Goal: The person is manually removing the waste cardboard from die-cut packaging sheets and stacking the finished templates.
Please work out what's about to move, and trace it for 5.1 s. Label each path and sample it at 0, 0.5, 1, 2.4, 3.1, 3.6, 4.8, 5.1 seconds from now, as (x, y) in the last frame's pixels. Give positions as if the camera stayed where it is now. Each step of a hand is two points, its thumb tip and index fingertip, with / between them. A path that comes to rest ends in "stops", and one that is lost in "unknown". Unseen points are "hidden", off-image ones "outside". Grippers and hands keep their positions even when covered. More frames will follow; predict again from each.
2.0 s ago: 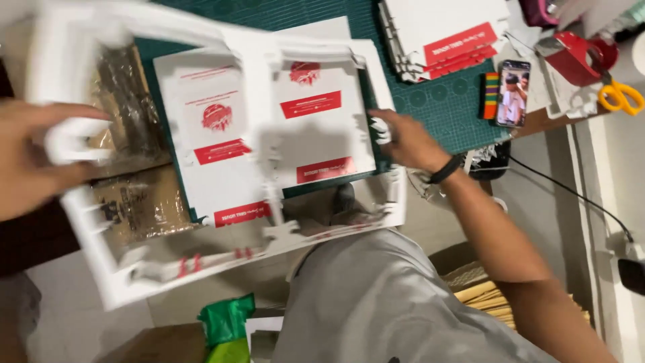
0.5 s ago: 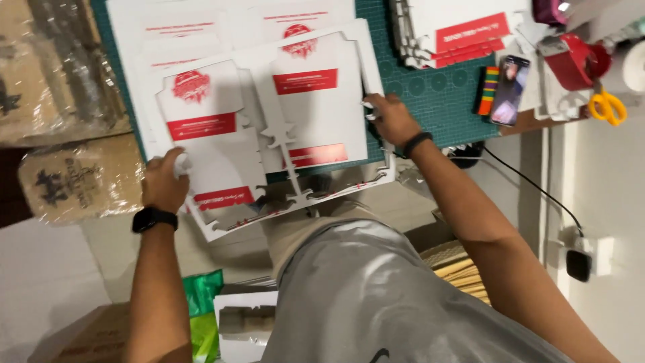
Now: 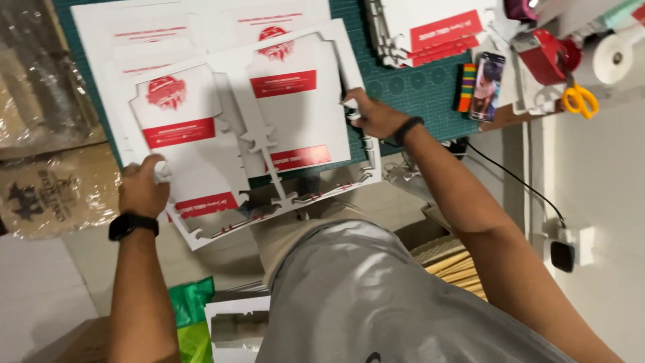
right hand: (354, 124)/(345, 103) (355, 122)/(345, 99) (359, 118)/(345, 99) (353, 123)/(337, 109) (352, 111)/(335, 91) (357, 116)/(342, 96) (347, 181)/(348, 179) (353, 186)/(347, 184)

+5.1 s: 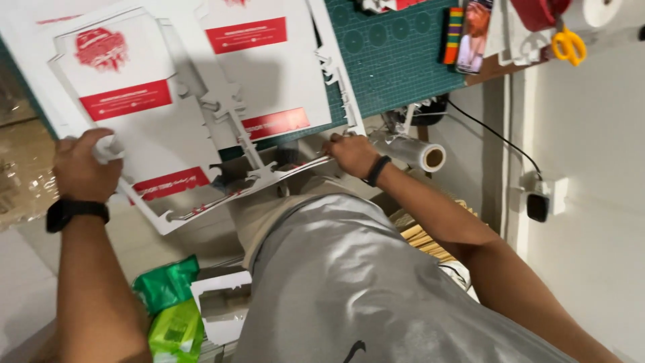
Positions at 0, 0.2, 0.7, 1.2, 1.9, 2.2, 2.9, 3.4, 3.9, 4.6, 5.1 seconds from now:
white cardboard waste frames: (222, 111) (222, 106) (221, 104) (220, 106) (216, 104) (221, 105) (220, 106) (214, 101) (220, 100) (217, 104) (200, 106)
right hand: (332, 153)/(326, 152) (331, 136)/(316, 131) (337, 73)/(317, 48) (334, 76)/(319, 52) (333, 80)/(316, 50) (336, 89)/(321, 64) (339, 83)/(320, 56) (346, 65)/(319, 44) (342, 71)/(321, 49) (338, 75)/(318, 52) (342, 67)/(303, 40)

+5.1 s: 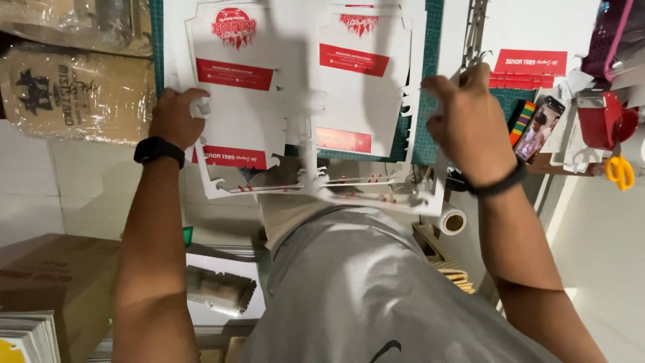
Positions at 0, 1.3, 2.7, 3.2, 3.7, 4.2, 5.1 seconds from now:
right hand: (448, 116)/(425, 82) (442, 118)/(419, 94) (417, 121)/(410, 93) (436, 118)/(420, 88) (430, 128)/(416, 96) (414, 125)/(406, 101) (323, 127)/(325, 99)

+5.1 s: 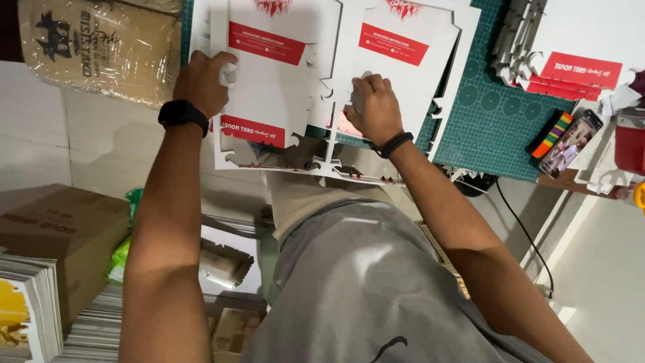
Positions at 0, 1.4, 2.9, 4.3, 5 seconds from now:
white cardboard waste frames: (338, 89) (340, 91) (190, 132) outside outside
left hand: (218, 89)/(233, 61) (215, 91)/(234, 63) (15, 288)/(16, 255) outside outside
right hand: (348, 111)/(355, 81) (451, 121)/(440, 98) (429, 89)/(409, 53) outside outside

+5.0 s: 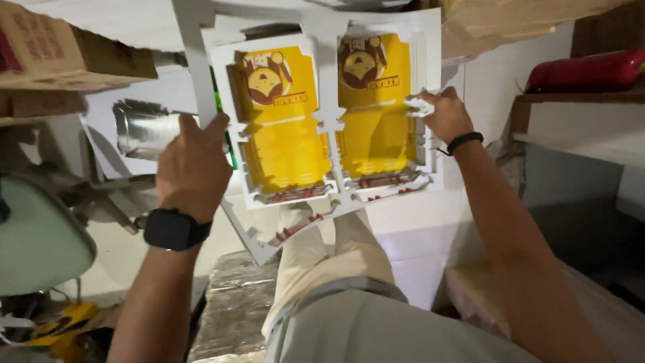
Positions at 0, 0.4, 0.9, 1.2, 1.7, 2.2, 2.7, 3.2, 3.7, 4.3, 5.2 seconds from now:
white cardboard waste frames: (324, 121) (329, 117) (328, 114) (329, 117) (332, 118) (338, 111) (338, 111) hidden hidden hidden hidden
left hand: (210, 154)/(226, 131) (222, 141)/(237, 112) (221, 136)/(234, 114) (235, 142)/(241, 120) (242, 145)/(247, 120) (254, 148)/(244, 113) (217, 298)/(213, 292) outside outside outside outside
right hand: (423, 119)/(416, 99) (420, 117)/(411, 97) (417, 115)/(408, 96) (419, 115)/(410, 96) (421, 117)/(414, 92) (421, 125)/(419, 89) (275, 166)/(262, 153) (153, 221)/(141, 217) (1, 255)/outside outside outside

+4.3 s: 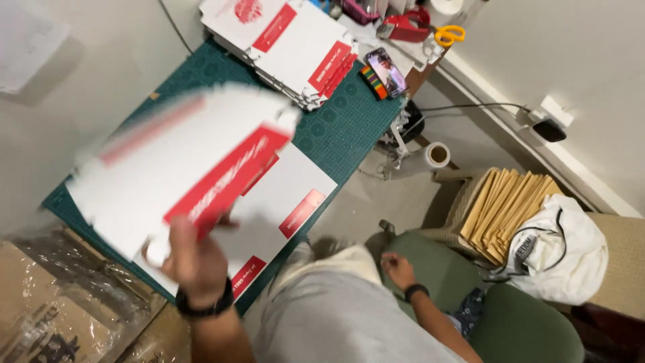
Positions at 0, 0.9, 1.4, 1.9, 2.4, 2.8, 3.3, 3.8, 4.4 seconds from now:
red and white die-cut box template: (186, 166) (286, 30) (280, 40) stops
red and white printed cardboard sheet: (257, 207) (257, 207) (257, 207) (257, 207) (205, 216) (209, 218) (198, 225) (195, 224) (202, 216)
left hand: (179, 221)/(208, 216) (322, 79)/(325, 95) (319, 207)/(324, 221) (305, 226)/(310, 232) (307, 223)/(305, 226) (313, 222)/(310, 226) (301, 226)/(304, 229) (298, 228)/(302, 231) (289, 226)/(296, 231)
right hand: (387, 262)/(385, 259) (443, 171)/(438, 169) (399, 155)/(409, 158) (359, 167)/(372, 163) (308, 188)/(311, 179) (307, 187)/(312, 178) (296, 191)/(301, 181) (289, 188)/(298, 178) (302, 180)/(300, 165)

